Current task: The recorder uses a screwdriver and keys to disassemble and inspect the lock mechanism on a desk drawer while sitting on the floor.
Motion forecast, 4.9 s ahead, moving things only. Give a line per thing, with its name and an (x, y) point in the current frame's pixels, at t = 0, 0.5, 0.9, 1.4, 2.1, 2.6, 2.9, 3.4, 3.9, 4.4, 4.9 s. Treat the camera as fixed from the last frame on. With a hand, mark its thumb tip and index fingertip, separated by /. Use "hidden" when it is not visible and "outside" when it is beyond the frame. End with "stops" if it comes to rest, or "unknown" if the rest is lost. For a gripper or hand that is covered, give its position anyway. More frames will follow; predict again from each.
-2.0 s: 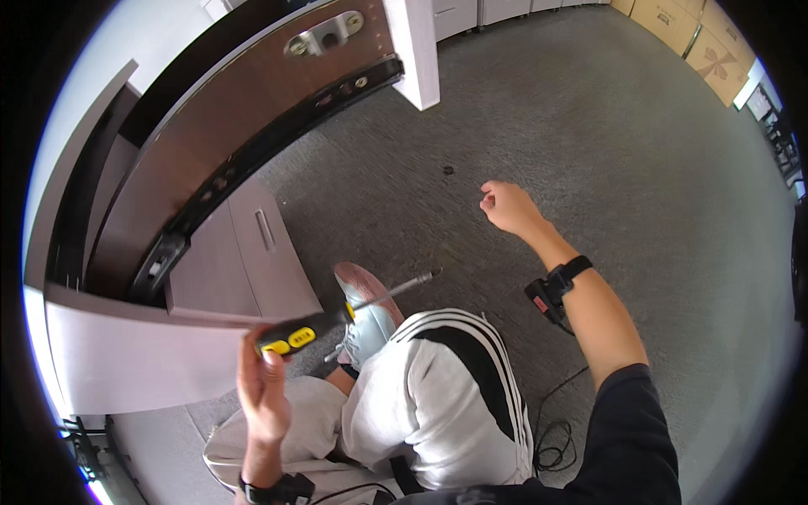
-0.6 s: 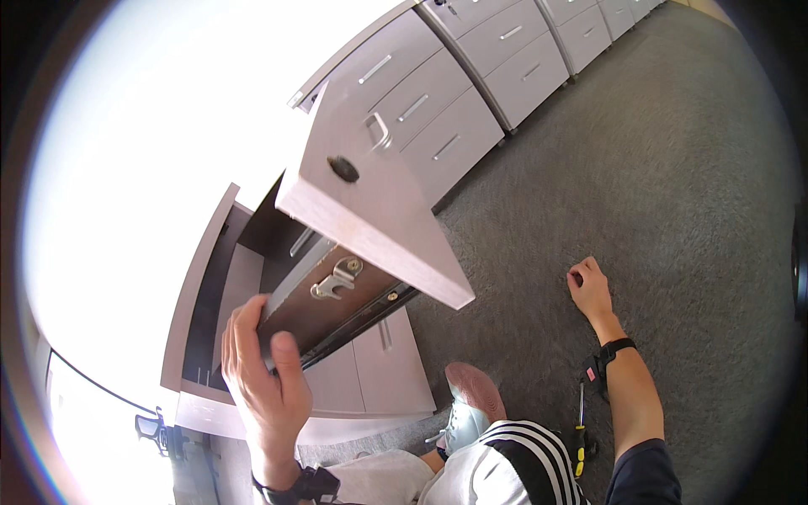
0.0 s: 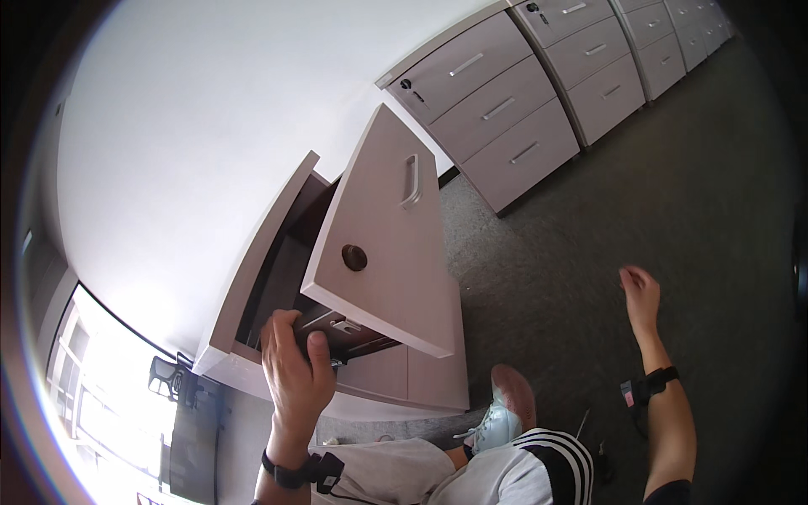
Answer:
small black lock ring: (564, 284) (394, 239) (372, 232) (364, 237) (372, 236) (371, 235) stops
wooden drawer with lock and pale front: (357, 271) (351, 257) (350, 249) (353, 246) (362, 249) (365, 247) (368, 248) (370, 247) (370, 249) (371, 247) (374, 244)
left hand: (314, 325)/(301, 318) (319, 317)/(300, 311) (322, 317)/(299, 313) (323, 315)/(302, 312) (325, 315)/(303, 311) (325, 314)/(304, 309) (326, 314)/(304, 310) (321, 315)/(303, 306) (328, 313)/(304, 309) stops
right hand: (622, 270)/(624, 266) (401, 261)/(392, 228) (364, 253)/(364, 217) (381, 287)/(370, 226) (389, 255)/(383, 231) (386, 244)/(379, 226) (390, 240)/(382, 220) (388, 251)/(367, 221) (365, 298)/(372, 218) (380, 284)/(361, 217) (390, 298)/(375, 240)

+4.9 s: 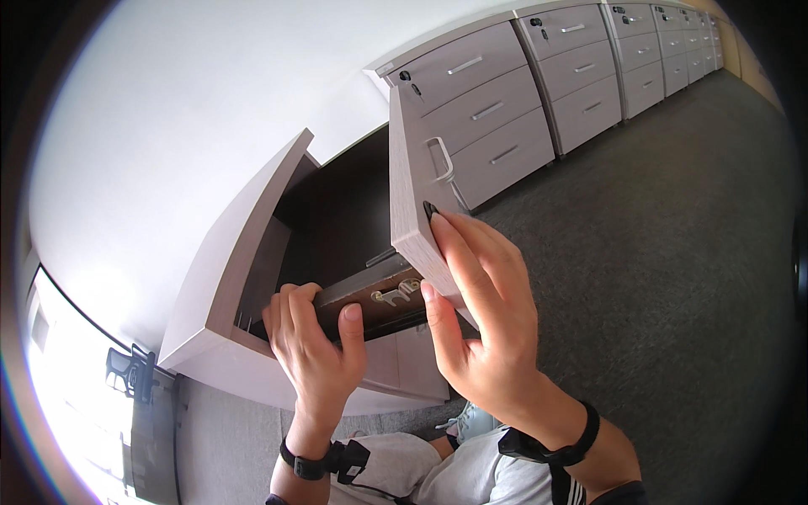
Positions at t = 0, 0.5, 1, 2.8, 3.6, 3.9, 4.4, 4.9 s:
small black lock ring: (431, 211) (427, 220) (424, 219) hidden (464, 229) stops
black-headed keys on a ring: hidden hidden hidden (577, 440) (599, 229) (528, 224) (528, 208) (496, 230)
wooden drawer with lock and pale front: (371, 230) (364, 230) (360, 231) hidden (389, 241) (386, 240) (393, 243) (394, 245)
right hand: (436, 281)/(440, 222) (435, 289)/(451, 234) (436, 294)/(441, 240) (599, 441)/(609, 425) (587, 236)/(575, 230) (514, 228)/(511, 212) (512, 221)/(505, 206) (476, 200)/(479, 227)

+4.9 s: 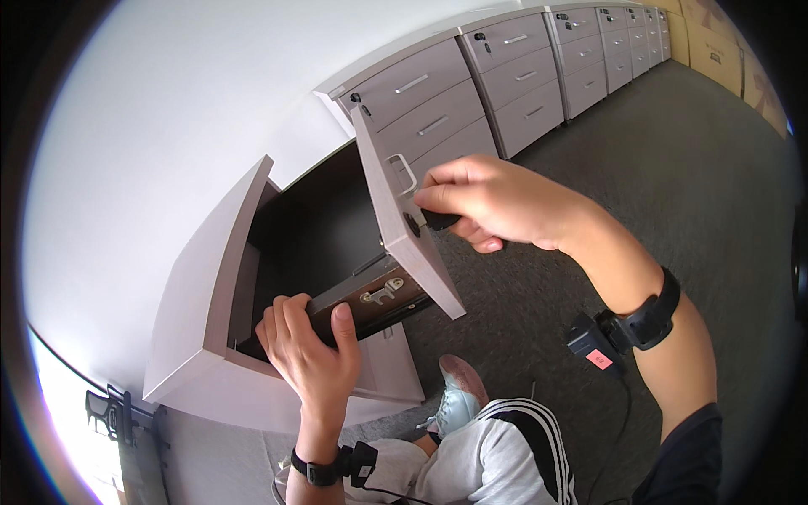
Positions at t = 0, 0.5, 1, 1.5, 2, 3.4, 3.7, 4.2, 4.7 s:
black-headed keys on a ring: (441, 218) (436, 212) (433, 220) (376, 227) (273, 288) (270, 288) (277, 290) (311, 238) (336, 265)
wooden drawer with lock and pale front: (353, 246) (340, 244) (320, 253) (288, 266) (261, 326) (273, 333) (273, 333) (273, 333) (303, 317)
left hand: (336, 299)/(309, 301) (340, 299)/(310, 300) (334, 303)/(305, 301) (198, 362)/(195, 343) (183, 330)/(181, 315) (185, 326)/(179, 308) (182, 329)/(178, 310) (182, 327)/(176, 310) (185, 335)/(177, 319)
right hand: (420, 194)/(426, 219) (439, 218)/(453, 205) (406, 182)/(442, 229) (352, 186)/(390, 227) (264, 299)/(282, 294) (244, 272)/(281, 281) (243, 265)/(285, 292) (290, 250)/(310, 243) (303, 228)/(306, 232)

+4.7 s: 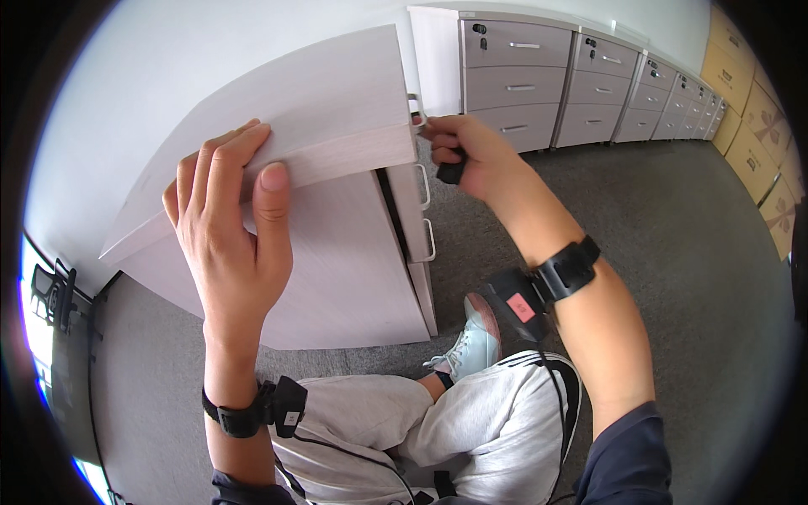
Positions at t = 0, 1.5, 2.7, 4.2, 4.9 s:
black-headed keys on a ring: (449, 164) (610, 158) (596, 151) stops
wooden drawer with lock and pale front: (407, 202) (465, 143) stops
left hand: (281, 158)/(263, 134) (232, 172)/(232, 136) (479, 214)/(473, 139) (523, 221)/(532, 199) (356, 279)/(342, 219)
right hand: (431, 113)/(432, 118) (578, 152)/(564, 141) (566, 148)/(565, 135) (570, 141)/(567, 151) (574, 146)/(569, 152)

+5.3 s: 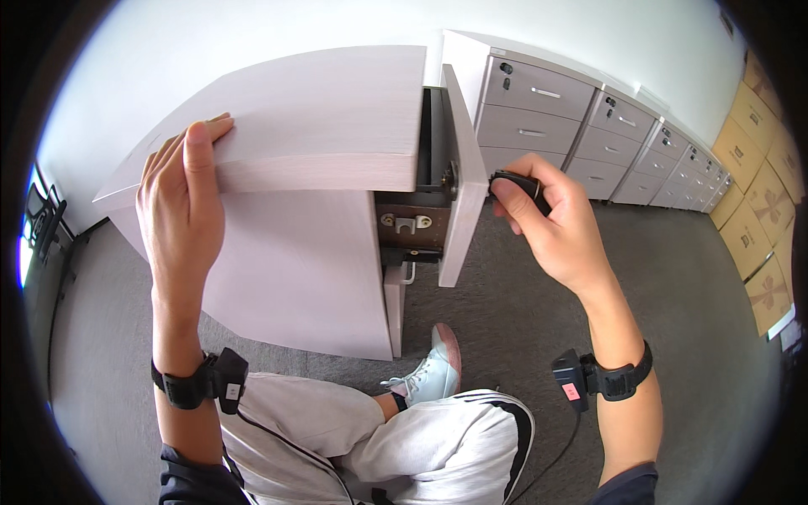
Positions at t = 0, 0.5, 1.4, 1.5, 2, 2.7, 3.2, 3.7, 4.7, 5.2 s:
black-headed keys on a ring: (520, 188) (461, 167) (462, 200) (462, 200) (462, 189) (446, 195) (455, 196) stops
wooden drawer with lock and pale front: (439, 189) (404, 224) (394, 240) (394, 240) (394, 240) (394, 240) (397, 224) (397, 217) (399, 202) (399, 202)
left hand: (199, 123)/(222, 125) (227, 123)/(230, 117) (235, 152)/(231, 137) (231, 152)/(229, 140) (225, 151)/(223, 136) (232, 151)/(229, 138) (227, 151)/(234, 138) (207, 156)/(221, 145) (174, 150)/(205, 128) (174, 161)/(201, 135)
right hand: (497, 186)/(498, 191) (422, 172)/(423, 167) (429, 325)/(438, 273) (485, 230)/(500, 187) (422, 168)/(427, 156) (434, 146)/(426, 192) (441, 145)/(425, 154) (446, 144)/(426, 149) (449, 259)/(438, 264) (442, 256)/(433, 264)

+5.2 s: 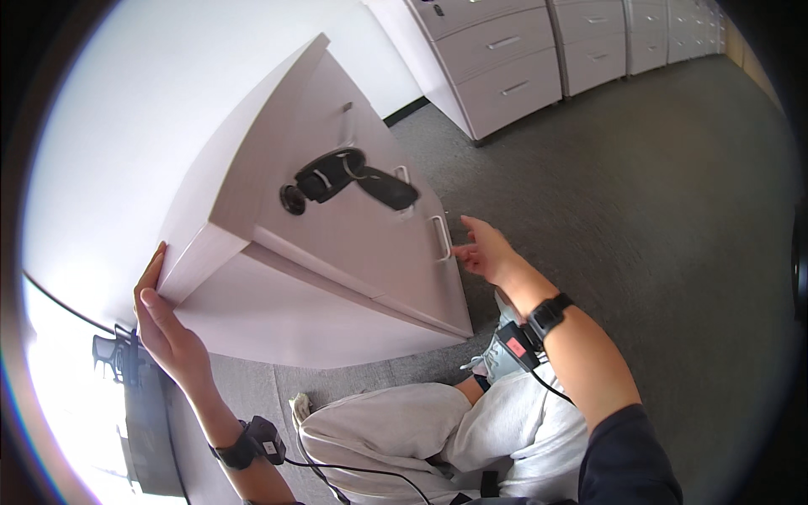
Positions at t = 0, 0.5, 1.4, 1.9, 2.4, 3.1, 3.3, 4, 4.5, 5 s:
black-headed keys on a ring: (346, 175) (350, 182) (360, 187) (356, 184) (342, 189) (353, 185) (352, 184) (365, 189) stops
wooden drawer with lock and pale front: (332, 208) (332, 208) (332, 208) (332, 208) (332, 208) (332, 208) (332, 208) (332, 208) (338, 190) (417, 147)
right hand: (467, 215)/(465, 226) (312, 211)/(306, 179) (334, 210)/(317, 168) (329, 201)/(317, 169) (323, 198)/(319, 181) (302, 209)/(330, 206) (318, 206)/(323, 188) (395, 116)/(392, 133) (445, 100)/(415, 121) (617, 120)/(578, 107)

